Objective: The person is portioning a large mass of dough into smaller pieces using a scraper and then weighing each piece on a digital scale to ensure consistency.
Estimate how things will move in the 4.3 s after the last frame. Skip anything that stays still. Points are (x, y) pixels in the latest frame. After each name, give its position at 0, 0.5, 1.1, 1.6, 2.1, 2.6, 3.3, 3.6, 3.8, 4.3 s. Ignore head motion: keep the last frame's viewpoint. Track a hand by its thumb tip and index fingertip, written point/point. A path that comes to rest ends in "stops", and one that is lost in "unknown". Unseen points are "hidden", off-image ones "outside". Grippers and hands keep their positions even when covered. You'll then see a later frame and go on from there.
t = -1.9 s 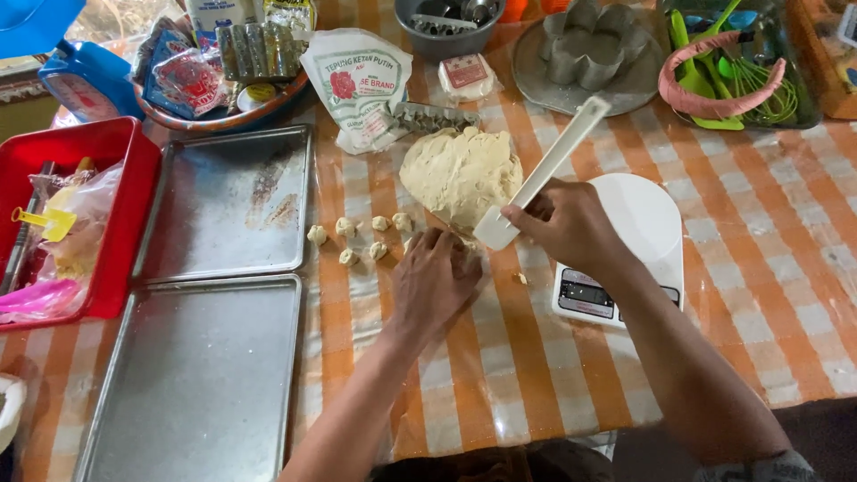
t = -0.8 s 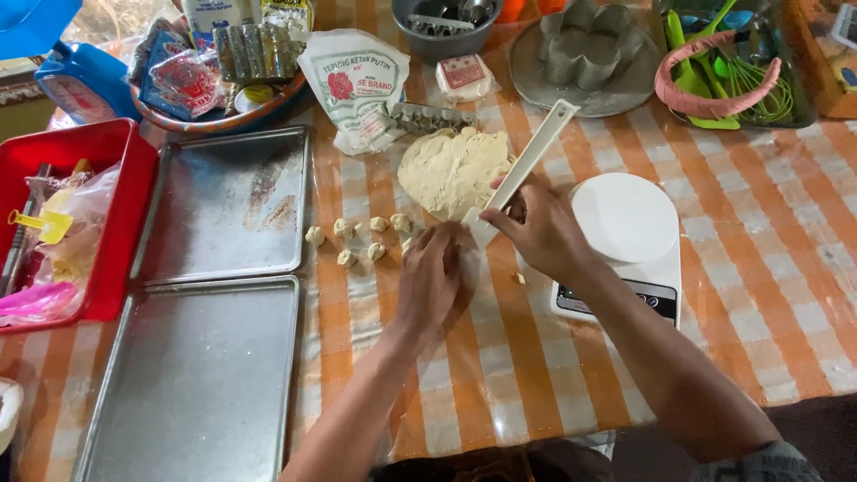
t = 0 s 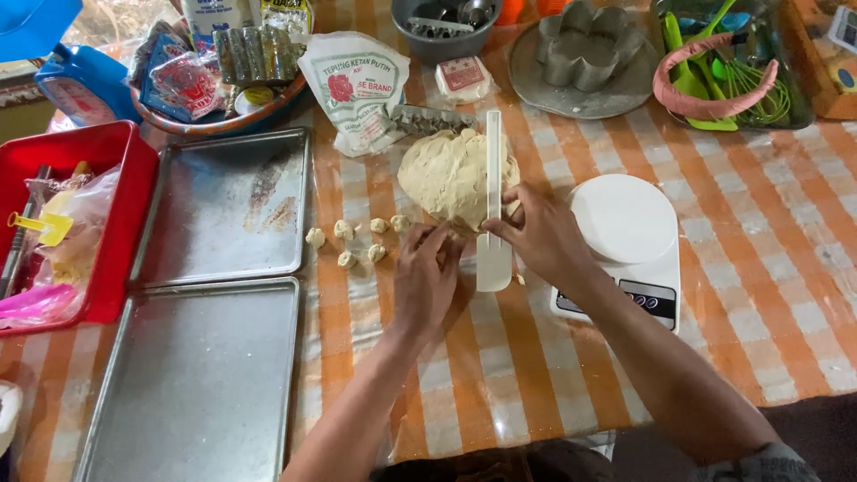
small round dough piece: hidden (479, 223) (634, 205) (624, 212) stops
left hand: (460, 239)/(453, 226) (455, 232)/(460, 234) (419, 298)/(413, 285) (420, 301)/(415, 296) stops
right hand: (485, 217)/(505, 202) (473, 235)/(469, 205) (637, 205)/(633, 194) (627, 211)/(628, 204) (633, 204)/(635, 199) (631, 203)/(632, 202) (632, 204)/(629, 204) (642, 201)/(636, 194) (644, 199)/(638, 194) (640, 197)/(640, 203)

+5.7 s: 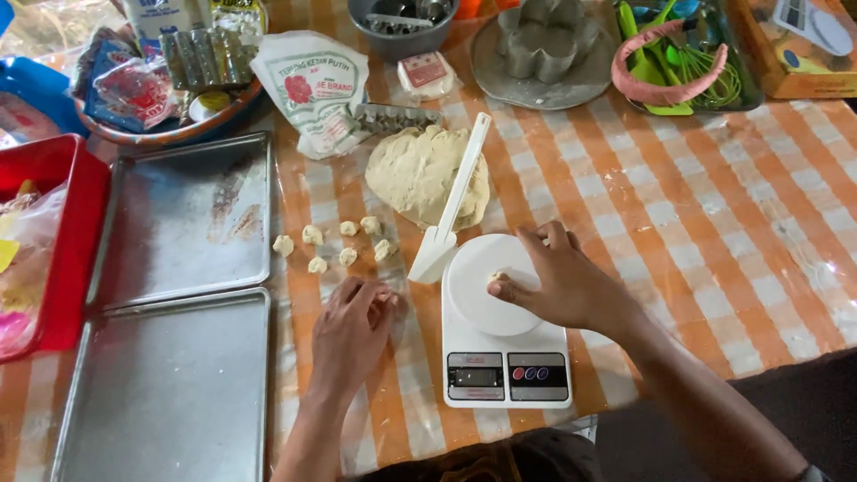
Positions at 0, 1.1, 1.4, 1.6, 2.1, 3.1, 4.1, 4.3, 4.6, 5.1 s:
white plastic spatula: (454, 201) (564, 163) (560, 186) (555, 194) (554, 190) (546, 195) (551, 191) (556, 172) (570, 89) (507, 136)
small round dough piece: (498, 277) (498, 277) (498, 277) (498, 277) (493, 285) (293, 277) (289, 275) (290, 275) (284, 278) (284, 278)
left hand: (392, 301)/(388, 297) (390, 301)/(387, 297) (390, 301)/(386, 297) (388, 298)/(386, 294) (384, 297)/(380, 309) (293, 290)/(297, 259) (291, 289)/(287, 272) (302, 285)/(293, 266) (423, 248)/(422, 263) (457, 213)/(442, 233)
right hand: (483, 286)/(517, 237) (613, 109)/(609, 117) (592, 151)/(599, 149) (581, 161)/(588, 170) (495, 297)/(482, 277) (534, 178)/(567, 176) (543, 205)/(575, 176) (548, 187)/(564, 195) (526, 113)/(535, 135) (481, 154)/(495, 161)

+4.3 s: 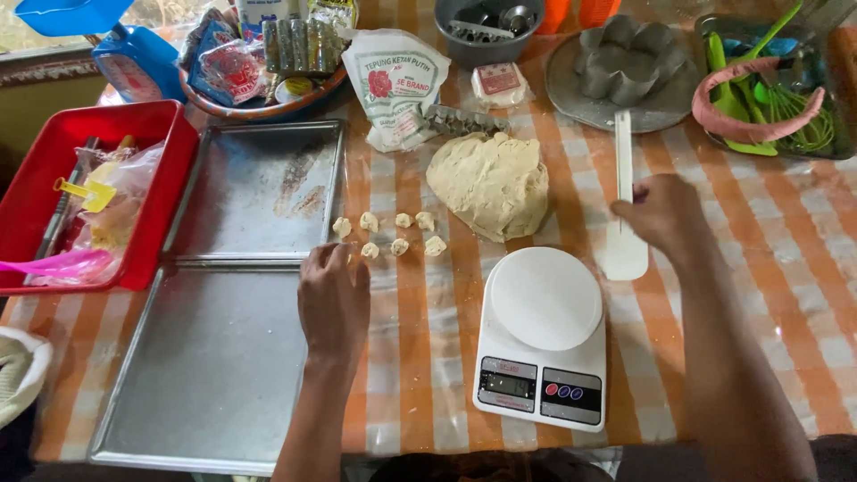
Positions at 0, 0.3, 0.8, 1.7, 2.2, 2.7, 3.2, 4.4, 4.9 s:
white plastic spatula: (624, 195) (664, 112) (589, 151) (565, 149) (546, 165) (563, 162) (544, 170) (508, 167) (508, 197)
left hand: (360, 266)/(354, 247) (480, 250)/(475, 264) (517, 222)/(497, 238) (483, 250)/(476, 253) (484, 252)/(475, 249) (471, 259)/(471, 251) (466, 267)/(468, 257) (485, 229)/(488, 231) (496, 235)/(493, 209)
right hand: (612, 209)/(628, 220) (611, 131)/(616, 154) (556, 166)/(568, 174) (538, 168)/(544, 175) (523, 186)/(531, 193) (533, 182)/(541, 195) (517, 185)/(528, 198) (531, 200)/(524, 182) (495, 225)/(490, 217)

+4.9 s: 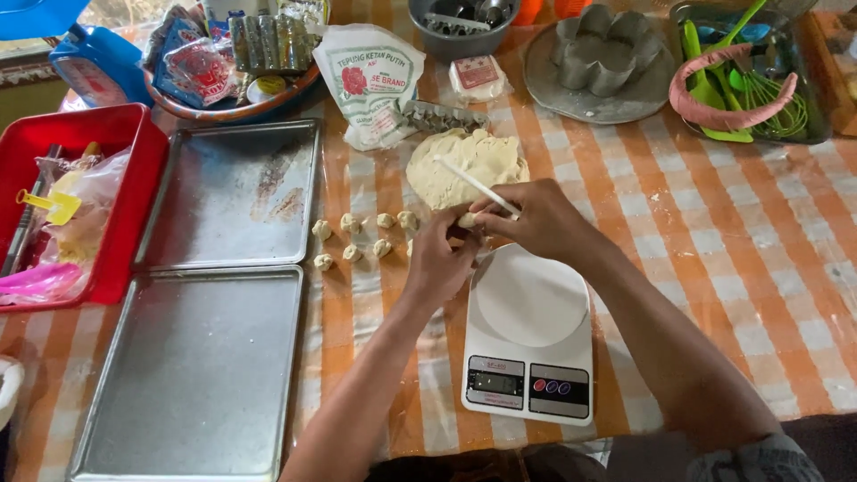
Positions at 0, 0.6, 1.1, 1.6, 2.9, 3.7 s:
white plastic spatula: (489, 194) (488, 181) (541, 137) (523, 192) (569, 187) (570, 190)
small oblong dough piece: (467, 220) (481, 220) (487, 229) (498, 224) (540, 282) (540, 282)
left hand: (479, 231)/(475, 206) (470, 219)/(475, 211) (474, 231)/(481, 211) (490, 229)/(489, 223) (473, 238)/(482, 241) (470, 235)/(472, 248)
right hand: (477, 222)/(473, 214) (496, 202)/(501, 189) (512, 205)/(534, 187) (513, 235)/(513, 223) (548, 237)/(544, 232) (548, 225)/(547, 232)

